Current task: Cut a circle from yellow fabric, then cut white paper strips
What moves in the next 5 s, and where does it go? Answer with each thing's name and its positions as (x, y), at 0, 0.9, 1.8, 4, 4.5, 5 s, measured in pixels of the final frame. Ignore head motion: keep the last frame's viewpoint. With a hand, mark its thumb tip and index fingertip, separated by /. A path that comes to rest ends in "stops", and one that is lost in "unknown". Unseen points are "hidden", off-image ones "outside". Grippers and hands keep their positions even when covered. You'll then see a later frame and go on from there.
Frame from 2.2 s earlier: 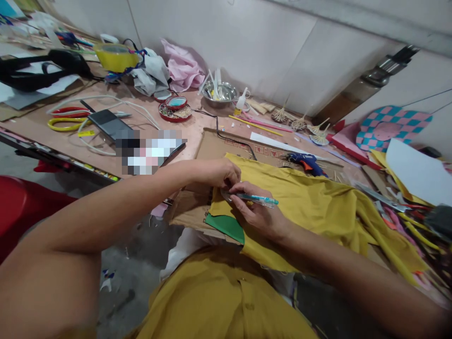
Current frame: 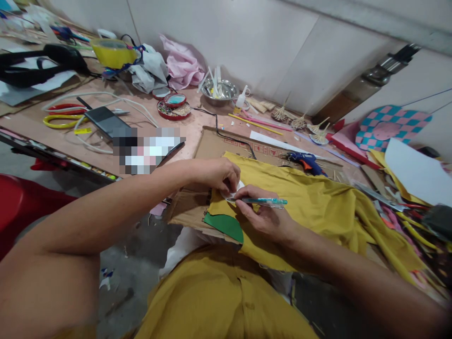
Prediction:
teal pen: (260, 201) (276, 200) (288, 198) (300, 213) stops
white circle template: (237, 189) (237, 189) (239, 186) (253, 144) stops
left hand: (225, 193)/(231, 200) (226, 195)/(233, 199) (233, 185)/(235, 187) (161, 159)/(151, 139) (160, 165)/(156, 140) (167, 159)/(153, 139)
right hand: (236, 203)/(234, 207) (248, 202)/(246, 205) (260, 195)/(260, 196) (283, 201)/(276, 197) stops

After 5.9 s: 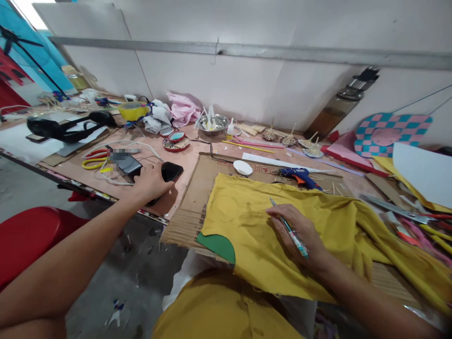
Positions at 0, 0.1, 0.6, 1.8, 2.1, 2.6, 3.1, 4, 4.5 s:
yellow fabric: (284, 231) (284, 231) (284, 231) (284, 231) (284, 231) (294, 229) (289, 232) (281, 224) (281, 224)
teal pen: (290, 230) (290, 230) (289, 230) (290, 228) (298, 226) (375, 230) (347, 212) (353, 186) hidden
white circle template: (242, 168) (242, 168) (242, 168) (242, 168) (242, 168) (242, 168) (242, 168) (242, 168) (250, 152)
left hand: (172, 183)/(162, 165) (172, 183)/(162, 165) (171, 185)/(160, 166) (173, 183)/(160, 165) (198, 181)/(189, 172) (221, 183)/(215, 178) (218, 186)/(210, 187) (237, 172)/(232, 167) (252, 152)/(246, 144)
right hand: (272, 218)/(265, 215) (272, 218)/(266, 215) (273, 218)/(266, 214) (274, 217)/(267, 213) (281, 213)/(271, 205) (352, 211)/(340, 197) (327, 198)/(318, 187) (359, 183)/(337, 177) (353, 180)/(340, 166)

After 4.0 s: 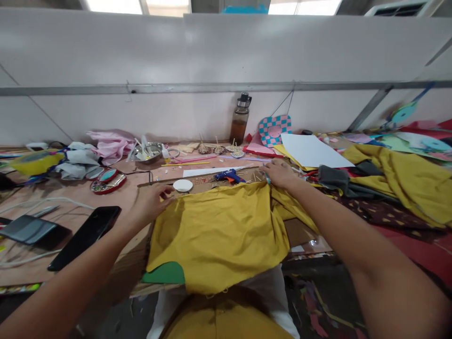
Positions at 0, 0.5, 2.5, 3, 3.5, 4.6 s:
yellow fabric: (220, 231) (220, 231) (223, 232) (225, 231) (226, 231) (215, 150)
white circle template: (183, 186) (187, 174) (278, 167) stops
large scissors with red and yellow handles: (304, 172) hidden (315, 174) (330, 153) (317, 146) (265, 213)
left hand: (176, 197)/(174, 193) (186, 175)/(181, 169) (173, 203)/(172, 202) (179, 211)/(177, 210) (179, 207)/(176, 207) (160, 89)/(178, 88)
right hand: (269, 172)/(259, 172) (263, 173)/(253, 164) (318, 181)/(318, 166) (319, 144)/(316, 140) (302, 150)/(301, 143) (264, 211)/(250, 214)

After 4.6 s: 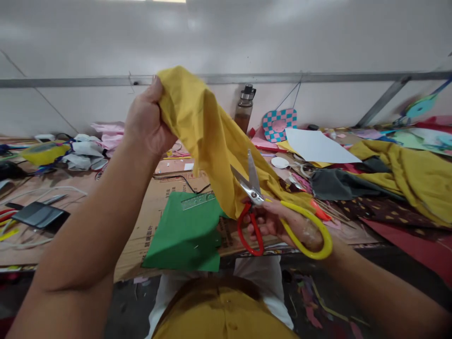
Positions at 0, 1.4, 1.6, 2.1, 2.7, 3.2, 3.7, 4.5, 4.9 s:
yellow fabric: (212, 141) (224, 174) (223, 171) (227, 171) (227, 169) (223, 169) stops
large scissors with red and yellow handles: (260, 204) (246, 217) (242, 214) (226, 195) (216, 188) stops
left hand: (157, 79)/(177, 77) (189, 170)/(190, 163) (196, 171)/(191, 158) (197, 170)/(194, 161) (196, 165)/(188, 153) (194, 166)/(185, 153) (196, 166)/(185, 153) (198, 166)/(186, 155) (202, 168)/(188, 154)
right hand: (260, 203)/(247, 206) (243, 215)/(238, 224) (237, 211)/(233, 221) (219, 194)/(220, 202) (208, 189)/(213, 200) (201, 187)/(206, 196) (204, 190)/(207, 198) (207, 188)/(207, 198) (210, 184)/(206, 194)

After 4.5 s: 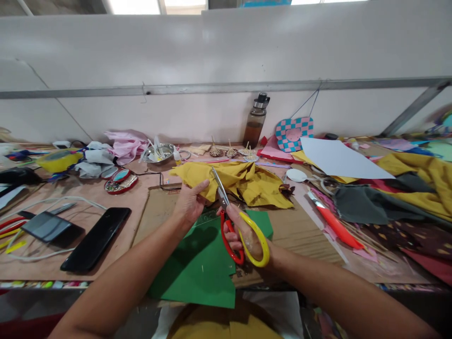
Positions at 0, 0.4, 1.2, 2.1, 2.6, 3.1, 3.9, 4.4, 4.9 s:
left hand: (210, 180)/(198, 167) (215, 183)/(200, 166) (215, 183)/(206, 168) (216, 186)/(206, 168) (216, 188)/(205, 170) (222, 193)/(211, 172) (203, 176)/(195, 168) (208, 181)/(199, 168) (213, 185)/(203, 170)

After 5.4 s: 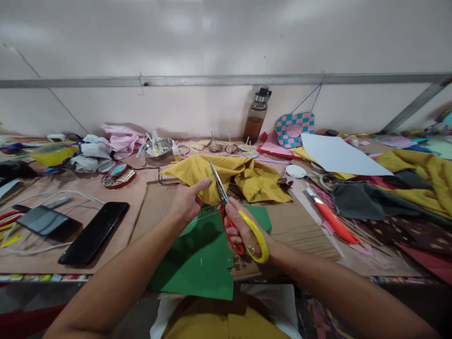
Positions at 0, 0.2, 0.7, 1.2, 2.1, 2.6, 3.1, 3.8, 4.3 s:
left hand: (211, 179)/(200, 164) (212, 180)/(201, 165) (214, 181)/(204, 166) (214, 181)/(204, 166) stops

